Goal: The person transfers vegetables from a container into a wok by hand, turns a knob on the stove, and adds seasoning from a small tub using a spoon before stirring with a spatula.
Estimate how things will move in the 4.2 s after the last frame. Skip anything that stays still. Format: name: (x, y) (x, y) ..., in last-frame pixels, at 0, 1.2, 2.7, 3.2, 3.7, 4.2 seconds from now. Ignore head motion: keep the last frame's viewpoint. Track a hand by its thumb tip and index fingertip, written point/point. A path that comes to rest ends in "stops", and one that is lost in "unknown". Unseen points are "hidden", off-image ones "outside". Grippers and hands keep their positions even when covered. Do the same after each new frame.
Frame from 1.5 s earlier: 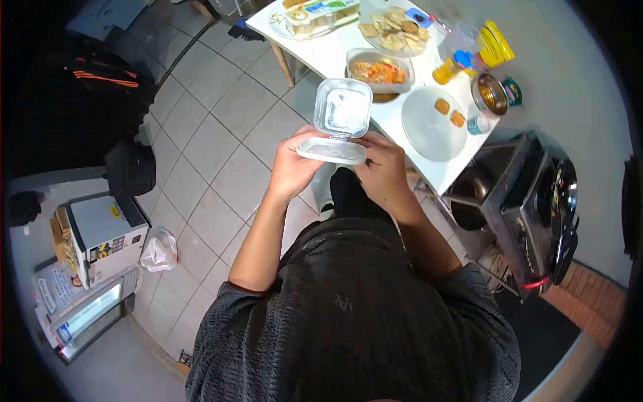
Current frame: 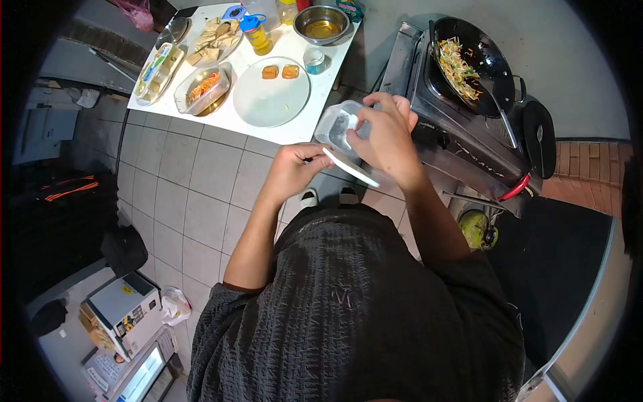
small clear seasoning tub with white lid: (342, 131) (302, 138) (400, 88) (243, 117) (160, 132) (149, 133)
small white plastic spoon: (351, 126) (314, 143) (412, 80) hidden hidden hidden
left hand: (331, 157)/(333, 150) (290, 162)/(294, 155) (386, 113)/(384, 104) (231, 135)/(245, 137) (149, 150)/(165, 150) (137, 136)/(146, 132)
right hand: (356, 131)/(359, 124) (321, 145)/(327, 138) (420, 71)/(421, 51) (303, 54)/(302, 45) (161, 134)/(170, 124) (147, 123)/(160, 113)

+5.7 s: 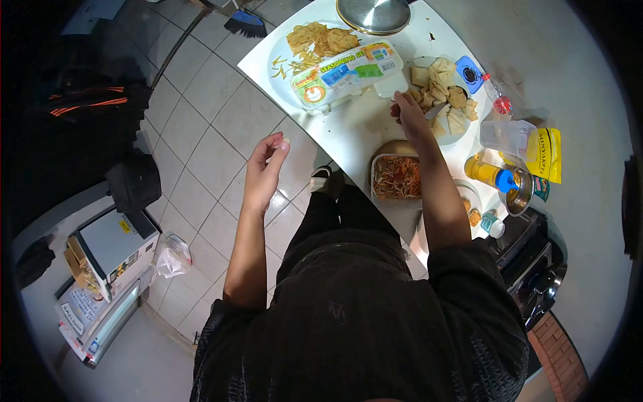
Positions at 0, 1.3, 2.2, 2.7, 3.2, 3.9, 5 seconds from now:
slotted metal spatula: (536, 306) (536, 306) (536, 306) (539, 304) (550, 312) hidden (553, 300)
left hand: (286, 140)/(282, 133) (439, 247)/(439, 239) (519, 325)/(515, 319) (533, 304)/(526, 302) (504, 315)/(496, 312) (500, 306)/(490, 302) (500, 305)/(490, 303)
right hand: (394, 91)/(389, 97) (471, 287)/(482, 278) (507, 349)/(512, 350) (526, 326)/(532, 324) (541, 334)/(540, 333) (536, 338)/(537, 333) (553, 323)/(553, 320)

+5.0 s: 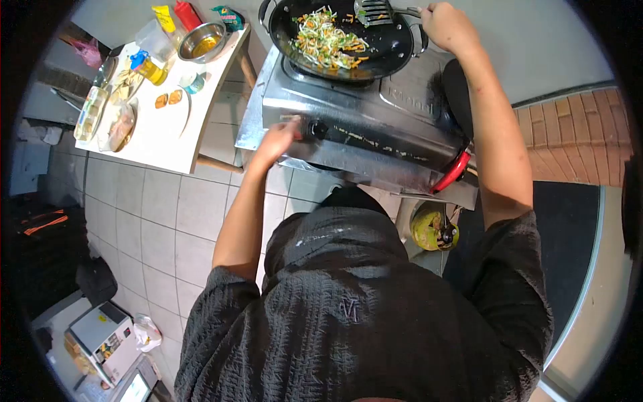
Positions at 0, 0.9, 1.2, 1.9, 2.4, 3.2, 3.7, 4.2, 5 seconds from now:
slotted metal spatula: (382, 11) outside (346, 19) (353, 7) (345, 4) outside (326, 11) outside outside
shredded mixed vegetables: (328, 42) (329, 46) (334, 53) (328, 42) (324, 33) (337, 38) (325, 44) (328, 29) (334, 27)
left hand: (298, 115)/(297, 136) (266, 2)/(261, 12) (267, 3)/(262, 14) (268, 6)/(264, 16) stops
right hand: (424, 11)/(435, 19) (369, 2)/(383, 7) (395, 16)/(407, 25) (384, 22)/(396, 33) (381, 6)/(397, 20) outside (364, 14)/(380, 25) outside/(396, 9) outside/(370, 3)

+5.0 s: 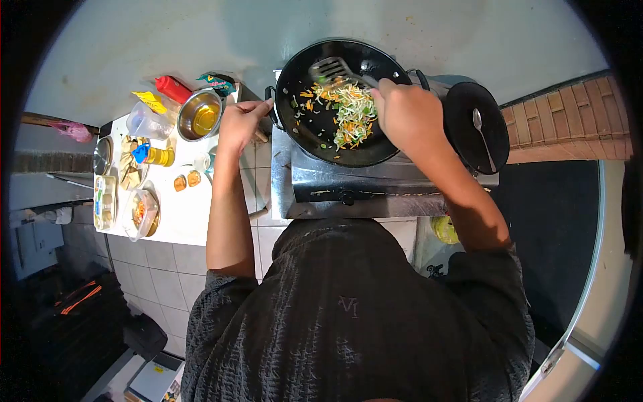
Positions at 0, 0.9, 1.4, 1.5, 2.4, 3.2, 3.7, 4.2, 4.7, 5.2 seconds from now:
slotted metal spatula: (340, 72) (359, 123) (357, 116) (360, 126) (400, 71) (350, 71) (336, 62) (378, 91) (351, 93) (350, 93)
shredded mixed vegetables: (346, 110) (350, 103) (347, 101) (348, 101) (340, 100) (337, 124) (337, 124) (336, 123) (329, 121) (326, 124)
right hand: (381, 95)/(384, 97) (399, 141)/(401, 139) (402, 144)/(400, 137) (410, 165)/(409, 153) (424, 76)/(427, 77) (388, 69)/(393, 69) (369, 57)/(375, 55) (402, 59)/(414, 59) (387, 79)/(399, 79) (409, 79)/(419, 76)

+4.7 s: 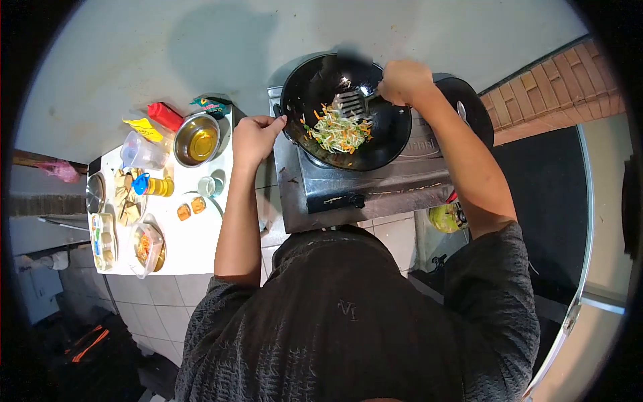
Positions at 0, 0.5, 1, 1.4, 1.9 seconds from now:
slotted metal spatula: (357, 102) (356, 101) (355, 101) (347, 99) (376, 95)
shredded mixed vegetables: (339, 130) (337, 132) (334, 130) (338, 130) (351, 116)
right hand: (388, 85)/(398, 84) (408, 83)/(416, 79) (392, 88)/(402, 87) (385, 80)/(392, 81) (410, 101)/(414, 104)

